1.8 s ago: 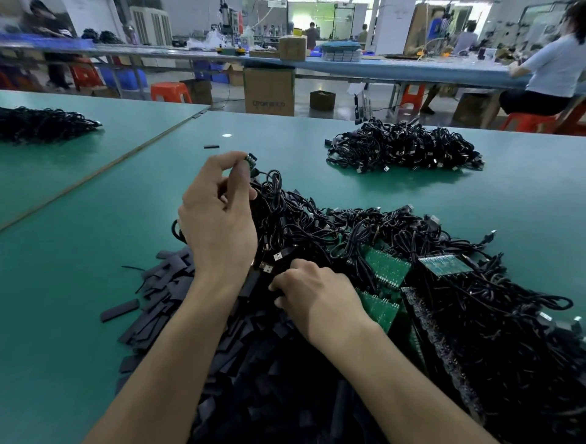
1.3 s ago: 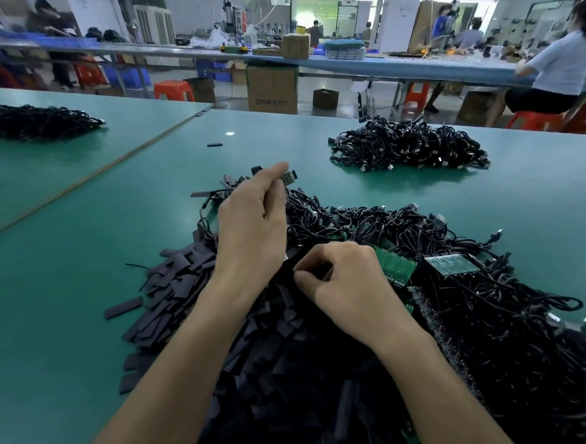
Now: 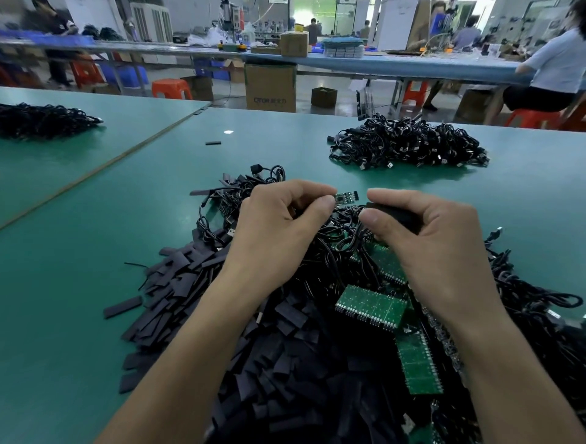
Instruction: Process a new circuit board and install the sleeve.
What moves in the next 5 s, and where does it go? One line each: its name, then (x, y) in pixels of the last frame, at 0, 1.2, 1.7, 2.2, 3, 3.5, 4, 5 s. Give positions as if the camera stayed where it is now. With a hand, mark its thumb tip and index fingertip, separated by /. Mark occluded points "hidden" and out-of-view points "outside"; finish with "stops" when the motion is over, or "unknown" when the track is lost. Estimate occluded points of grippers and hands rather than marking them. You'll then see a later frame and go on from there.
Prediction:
black USB cable with small circuit board: (344, 198) (363, 201) (358, 199) (361, 206) (354, 212) (354, 213) (354, 210) (353, 217)
black heat-shrink sleeve: (396, 216) (402, 207) (408, 216) (404, 214) (388, 214) (386, 220) (379, 211) (378, 218)
left hand: (330, 195)/(338, 192) (347, 201)/(356, 201) (343, 198)/(353, 195) (346, 207)/(359, 203) (350, 212)/(329, 212) (360, 216)/(341, 215) (353, 211)/(337, 214) (349, 224)/(345, 238)
right hand: (359, 212)/(364, 187) (369, 205)/(381, 175) (378, 207)/(380, 191) (373, 207)/(378, 185) (369, 223)/(377, 193) (363, 227)/(364, 207) (372, 211)/(375, 197) (364, 223)/(365, 208)

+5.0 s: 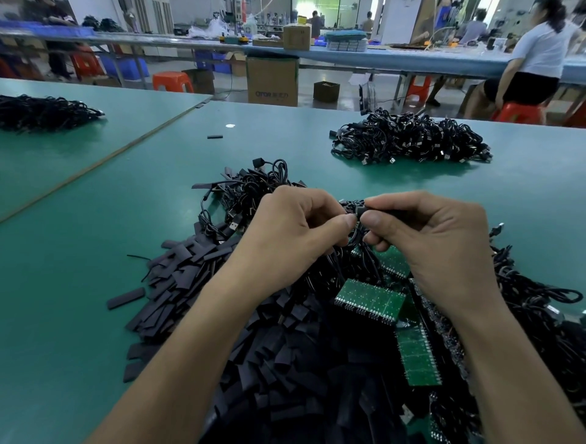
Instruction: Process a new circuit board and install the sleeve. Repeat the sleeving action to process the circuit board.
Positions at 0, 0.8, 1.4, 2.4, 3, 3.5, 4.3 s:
black USB cable with small circuit board: (355, 211) (354, 211) (359, 229) hidden hidden hidden hidden
black heat-shrink sleeve: (380, 211) (374, 189) (403, 185) hidden hidden hidden hidden
green circuit board panel with cables: (370, 301) (370, 301) (370, 301) (376, 239) (388, 227) (387, 224) (450, 212)
black USB cable with small circuit board: hidden hidden hidden hidden (359, 222) (358, 219) (244, 179)
left hand: (350, 217)/(346, 231) (357, 215)/(362, 225) (370, 260)/(364, 241) (263, 165)/(262, 176) (366, 228)/(357, 233) (353, 220)/(358, 227) (208, 158)/(213, 164)
right hand: (365, 216)/(367, 201) (374, 184)/(388, 154) (392, 181)/(421, 158) (350, 243)/(335, 226) (372, 226)/(370, 224) (366, 221)/(365, 218) (421, 187)/(435, 197)

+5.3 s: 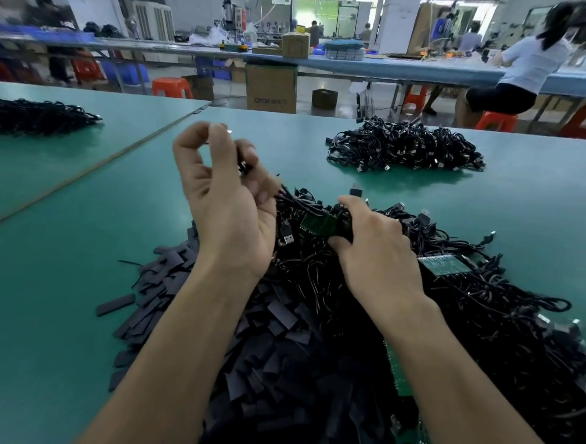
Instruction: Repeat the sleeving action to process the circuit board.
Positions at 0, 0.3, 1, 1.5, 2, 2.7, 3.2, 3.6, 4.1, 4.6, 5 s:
green circuit board panel with cables: (322, 224) (317, 241) (315, 244) (321, 242) (319, 248) stops
black USB cable with small circuit board: hidden hidden hidden (303, 220) (268, 178) (265, 153) (328, 179) (346, 192) (352, 198) (353, 198) (349, 204)
black heat-shrink sleeve: hidden hidden hidden hidden hidden hidden (377, 198) (388, 198) (394, 204) (396, 205) (387, 209)
left hand: (222, 129)/(226, 137) (242, 161)/(247, 167) (313, 236)/(294, 230) (305, 210)/(295, 213) (301, 174)/(287, 169) (266, 153)/(262, 155) (309, 186)/(316, 165) (328, 198)/(337, 186) (336, 202)/(342, 198) (336, 201)/(341, 199) (331, 209)/(343, 200)
right hand: (332, 236)/(333, 200) (323, 232)/(322, 215) (330, 232)/(324, 217) (335, 232)/(326, 215) (328, 241)/(325, 215) (282, 302)/(285, 295) (367, 195)/(364, 176) (365, 199)/(374, 170) (375, 198)/(379, 174) (369, 197)/(377, 176) (362, 209)/(371, 178)

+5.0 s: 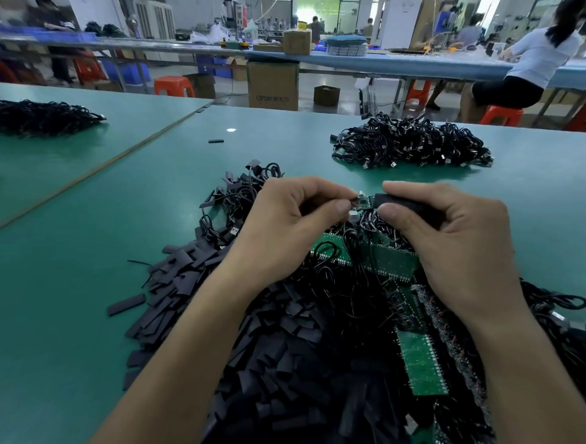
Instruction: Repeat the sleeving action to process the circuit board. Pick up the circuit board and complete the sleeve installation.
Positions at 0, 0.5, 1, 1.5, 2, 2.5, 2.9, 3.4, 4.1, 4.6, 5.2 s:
black USB cable with small circuit board: (363, 201) (360, 218) (360, 213) (360, 213) (363, 208) (366, 210) (363, 208) (368, 214) (279, 162) (260, 176) hidden
black heat-shrink sleeve: (403, 206) (391, 220) (396, 214) (395, 213) (383, 186) (385, 189) (381, 184) (391, 189) (294, 135) hidden hidden
short circuit board strip with cables: (405, 307) (405, 307) (405, 307) (405, 307) (405, 307) (405, 307) (405, 307) (405, 307) (405, 307) (417, 217) (393, 212)
left hand: (344, 206)/(356, 198) (361, 220)/(347, 219) (352, 213)/(346, 225) (349, 216)/(353, 228) (364, 216)/(363, 225) (367, 218)/(372, 231) (362, 213)/(372, 226) (374, 229)/(373, 232) (284, 163)/(292, 174) (277, 159)/(268, 153) (369, 218)/(363, 225)
right hand: (377, 206)/(386, 175) (367, 224)/(369, 205) (373, 211)/(372, 197) (369, 211)/(370, 190) (381, 183)/(398, 156) (378, 186)/(400, 155) (374, 185)/(396, 151) (384, 186)/(411, 161) (363, 237)/(375, 240) (390, 214)/(397, 198) (386, 217)/(381, 196)

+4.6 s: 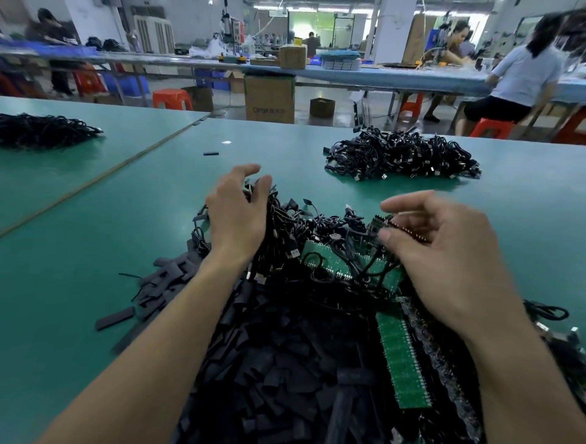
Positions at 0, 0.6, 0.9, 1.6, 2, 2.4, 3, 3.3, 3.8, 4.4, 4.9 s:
short circuit board strip with cables: (396, 233) (371, 228) (365, 238) (377, 245) (384, 250) (384, 250) (384, 250) (384, 250) hidden hidden hidden
black USB cable with small circuit board: hidden (348, 223) (345, 233) (246, 184) (266, 170) (253, 153) (263, 159) (268, 160) (314, 185) (339, 206) (342, 213)
black heat-shrink sleeve: hidden hidden hidden hidden hidden hidden hidden hidden (366, 214) (379, 216) (374, 219)
left hand: (266, 174)/(259, 168) (352, 233)/(347, 240) (342, 232)/(346, 243) (268, 150)/(277, 155) (259, 173)/(259, 142) (248, 154)/(253, 145) (257, 161)/(266, 151) (263, 165)/(271, 155) (305, 186)/(317, 178) (331, 204)/(339, 199) (332, 206)/(344, 207)
right hand: (372, 229)/(377, 213) (365, 233)/(363, 211) (355, 235)/(348, 229) (378, 249)/(359, 223) (283, 298)/(273, 286) (274, 305)/(275, 291) (283, 305)/(292, 302) (298, 296)/(293, 302) (356, 212)/(345, 196) (357, 214)/(359, 191) (355, 220)/(361, 183)

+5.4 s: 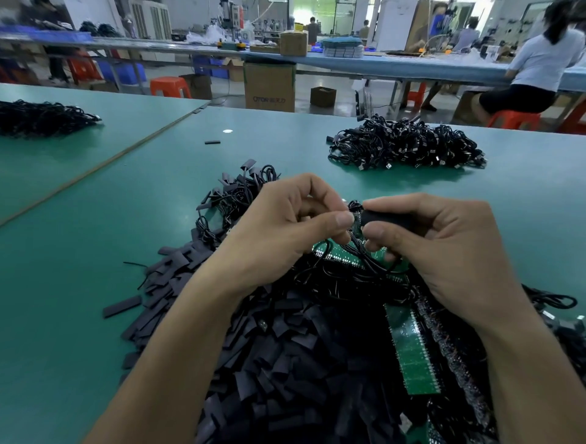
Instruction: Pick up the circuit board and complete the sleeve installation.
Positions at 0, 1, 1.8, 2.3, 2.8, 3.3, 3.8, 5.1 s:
black USB cable with small circuit board: (356, 218) (358, 211) (354, 216) (358, 219) (358, 209) (357, 209) (368, 235) (228, 180)
black heat-shrink sleeve: (388, 221) (390, 213) (391, 216) (389, 219) (381, 190) (375, 190) (397, 193) (224, 159)
left hand: (356, 213)/(344, 211) (350, 207)/(336, 217) (347, 215)/(345, 233) (356, 220)/(355, 236) (353, 212)/(362, 229) (353, 210)/(361, 227) (367, 267)/(362, 248) (281, 163)/(281, 177)
right hand: (363, 227)/(363, 199) (366, 214)/(373, 195) (368, 218)/(370, 196) (366, 220)/(366, 200) (385, 189)/(401, 167) (368, 193)/(388, 163) (394, 188)/(416, 176) (365, 213)/(379, 212)

